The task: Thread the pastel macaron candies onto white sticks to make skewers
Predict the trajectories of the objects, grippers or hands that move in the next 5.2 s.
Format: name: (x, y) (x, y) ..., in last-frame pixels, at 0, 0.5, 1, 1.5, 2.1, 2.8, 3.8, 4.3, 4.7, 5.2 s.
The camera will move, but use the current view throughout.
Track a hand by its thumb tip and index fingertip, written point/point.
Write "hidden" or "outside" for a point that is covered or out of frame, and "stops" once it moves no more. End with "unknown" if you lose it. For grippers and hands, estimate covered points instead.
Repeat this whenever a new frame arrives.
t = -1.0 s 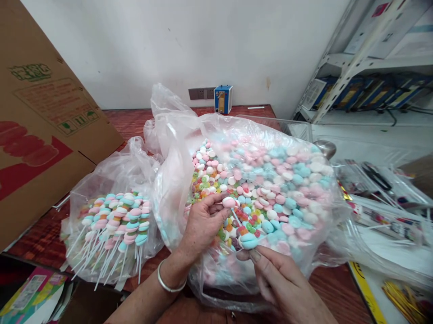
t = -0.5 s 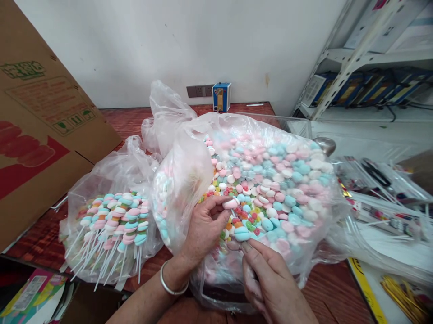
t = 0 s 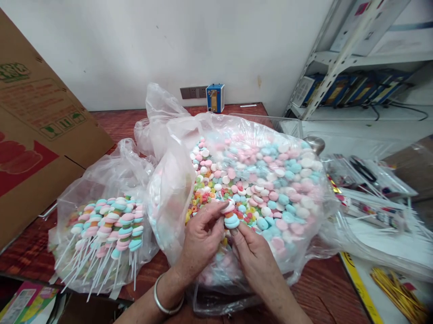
white stick with blue macaron and candies: (231, 221) (256, 214) (239, 215) (232, 213) (232, 220) (233, 223) (232, 225) (228, 221) (227, 206) (219, 200)
pink macaron candy: (228, 207) (249, 200) (230, 205) (223, 202) (222, 209) (223, 210) (224, 211) (221, 210) (220, 197) (211, 193)
left hand: (225, 220)/(229, 204) (203, 195)/(209, 194) (211, 195)/(213, 197) (215, 190)/(220, 191) (218, 202)/(216, 197) (217, 204)/(219, 200) (217, 205)/(220, 199) (217, 209)/(222, 204) (195, 199)/(201, 191) (198, 192)/(200, 189)
right hand: (230, 226)/(226, 238) (258, 227)/(256, 237) (247, 225)/(244, 234) (241, 224)/(240, 239) (240, 231)/(238, 244) (241, 236)/(238, 250) (239, 237)/(237, 249) (234, 234)/(230, 241) (234, 215)/(233, 223) (227, 206)/(229, 216)

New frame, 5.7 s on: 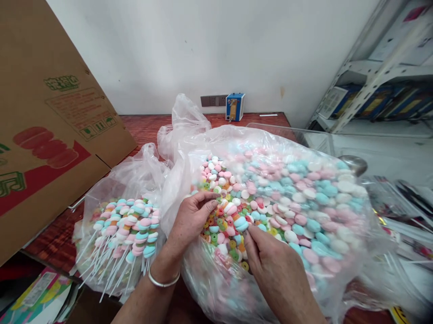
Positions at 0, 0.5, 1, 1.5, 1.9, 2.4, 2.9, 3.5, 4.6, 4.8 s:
white stick with blue macaron and candies: (239, 222) (247, 235) (268, 258) (301, 231) (291, 232) (301, 236) (301, 239) (289, 270) (273, 254) (257, 255)
pink macaron candy: (230, 209) (241, 219) (263, 242) (295, 217) (283, 220) (294, 220) (296, 222) (279, 251) (268, 239) (252, 241)
blue macaron candy: hidden hidden hidden hidden hidden (288, 253) (287, 249) (261, 221) (265, 223) (250, 229)
left hand: (218, 201)/(221, 196) (239, 204)/(244, 206) (266, 226)/(278, 248) (285, 240)/(292, 237) (278, 253)/(286, 254) (291, 260)/(288, 250) (302, 265)/(293, 246) (269, 226)/(259, 216) (267, 232)/(261, 222) (254, 213)/(252, 219)
right hand: (248, 233)/(249, 249) (255, 252)/(240, 242) (271, 272)/(257, 277) (306, 249)/(298, 252) (300, 249)/(295, 252) (298, 252)/(285, 244) (294, 252)/(280, 240) (297, 297)/(278, 299) (273, 269)/(258, 275) (260, 266)/(250, 275)

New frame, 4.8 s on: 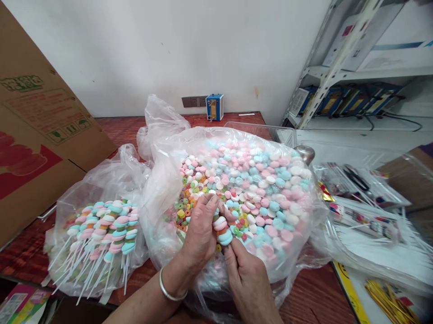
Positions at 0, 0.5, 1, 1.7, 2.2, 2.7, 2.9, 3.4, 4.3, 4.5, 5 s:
white stick with blue macaron and candies: (224, 234) (227, 244) (49, 226) hidden hidden hidden hidden hidden hidden hidden hidden
blue macaron candy: (216, 212) (144, 215) (38, 221) hidden hidden hidden hidden hidden hidden hidden hidden
white skewer stick: hidden hidden hidden hidden (219, 259) (222, 236) (219, 236) (240, 245) (244, 215) (245, 208) (234, 204)
left hand: (218, 197)/(219, 204) (216, 204)/(220, 215) (62, 208)/(69, 203) (128, 196)/(130, 190) (126, 242)/(130, 224) (204, 248)/(207, 234) (211, 241)/(215, 238) (226, 280)/(237, 284) (212, 196)/(217, 198) (207, 196)/(215, 190) (209, 197)/(207, 189)
right hand: (228, 244)/(221, 254) (229, 268)/(225, 257) (195, 257)/(191, 245) (220, 247)/(218, 249) (232, 271)/(222, 265) (236, 239)/(233, 243) (235, 239)/(231, 240) (245, 228)/(234, 229) (252, 229)/(246, 226) (255, 224)/(246, 210) (239, 213)/(236, 207)

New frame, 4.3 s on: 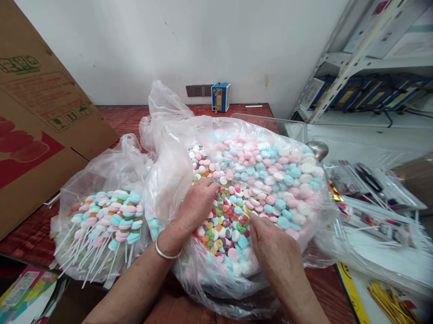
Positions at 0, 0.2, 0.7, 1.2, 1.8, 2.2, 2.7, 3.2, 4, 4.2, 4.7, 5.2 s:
white skewer stick: (248, 212) (249, 204) (239, 200) (226, 182) (236, 192) (225, 205) (221, 210) (222, 213) (206, 187) (205, 187) (211, 194) (215, 198)
white macaron candy: hidden hidden (209, 190) (205, 187) (218, 195) (210, 187) (213, 191) (218, 198) (202, 182) (202, 183) (206, 187) (210, 192)
left hand: (215, 191)/(220, 193) (210, 191)/(218, 185) (212, 192)/(211, 183) (206, 186)/(205, 182) (221, 197)/(220, 188) (213, 190)/(210, 180) (216, 195)/(215, 185) (220, 201)/(222, 194) (179, 188)/(182, 177) (186, 183)/(191, 179) (187, 179)/(189, 177) (201, 179)/(199, 181)
right hand: (255, 226)/(249, 223) (258, 222)/(250, 207) (243, 210)/(240, 204) (227, 184)/(224, 184) (223, 194)/(221, 197) (232, 222)/(223, 216) (224, 221)/(221, 235) (222, 219)/(220, 236) (220, 193)/(214, 197) (219, 191)/(214, 198) (214, 195)/(216, 204) (218, 198)/(221, 209)

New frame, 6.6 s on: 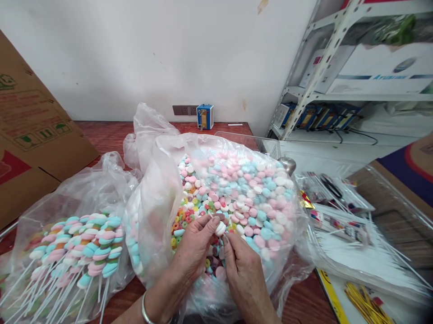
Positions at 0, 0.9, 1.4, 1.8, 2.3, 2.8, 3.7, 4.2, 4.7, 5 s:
white skewer stick: (224, 237) (217, 196) (221, 209) (223, 214) (230, 212) (230, 220) (221, 236) (218, 228) (216, 229) (213, 227)
white macaron candy: (220, 229) (212, 192) (217, 202) (219, 206) (229, 204) (229, 215) (219, 229) (215, 221) (213, 224) (210, 221)
pink macaron candy: hidden hidden (211, 214) (213, 215) (216, 215) (207, 207) (211, 209) (207, 212) (204, 213) (200, 210)
left hand: (221, 217)/(225, 220) (200, 192)/(204, 194) (214, 216)/(210, 212) (214, 218)/(214, 210) (220, 218)/(218, 212) (214, 207)/(208, 204) (215, 214)/(214, 207) (200, 217)/(202, 199) (183, 203)/(191, 202) (187, 201)/(191, 201)
right hand: (226, 240)/(217, 246) (219, 197)/(215, 199) (215, 210)/(217, 213) (215, 217)/(216, 215) (220, 215)/(220, 212) (226, 226)/(226, 241) (219, 237)/(216, 257) (217, 230)/(216, 243) (218, 232)/(220, 247) (214, 231)/(215, 247)

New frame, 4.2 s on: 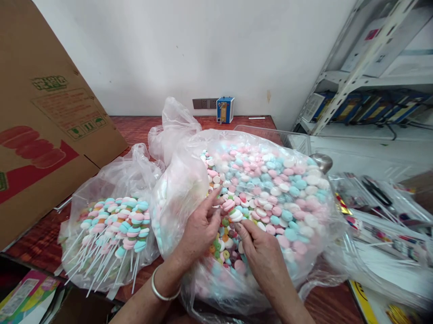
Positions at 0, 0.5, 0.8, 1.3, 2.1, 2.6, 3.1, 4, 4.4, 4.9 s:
white skewer stick: (239, 222) (236, 224) (234, 221) (236, 226) (238, 227) (240, 229) (239, 233) (269, 203) (268, 207) (266, 226)
white macaron candy: (235, 215) (233, 218) (230, 215) (233, 219) (235, 219) (236, 223) (233, 224) (267, 198) (263, 199) (259, 212)
pink macaron candy: (228, 206) (224, 207) (221, 203) (224, 207) (227, 206) (228, 210) (226, 211) (261, 189) (256, 190) (253, 201)
left hand: (221, 209)/(223, 192) (203, 194)/(211, 194) (208, 193)/(212, 193) (216, 201)/(220, 197) (222, 195)/(219, 198) (226, 201)/(224, 201) (224, 194)/(231, 201) (251, 206)/(249, 201) (257, 211)/(258, 206) (252, 212)/(254, 204)
right hand: (238, 224)/(236, 237) (238, 227)/(239, 241) (235, 225)/(235, 240) (236, 226)/(232, 241) (237, 228)/(233, 240) (240, 233)/(238, 249) (244, 241)/(233, 241) (270, 207)/(270, 205) (265, 209)/(261, 206) (251, 221)/(248, 209)

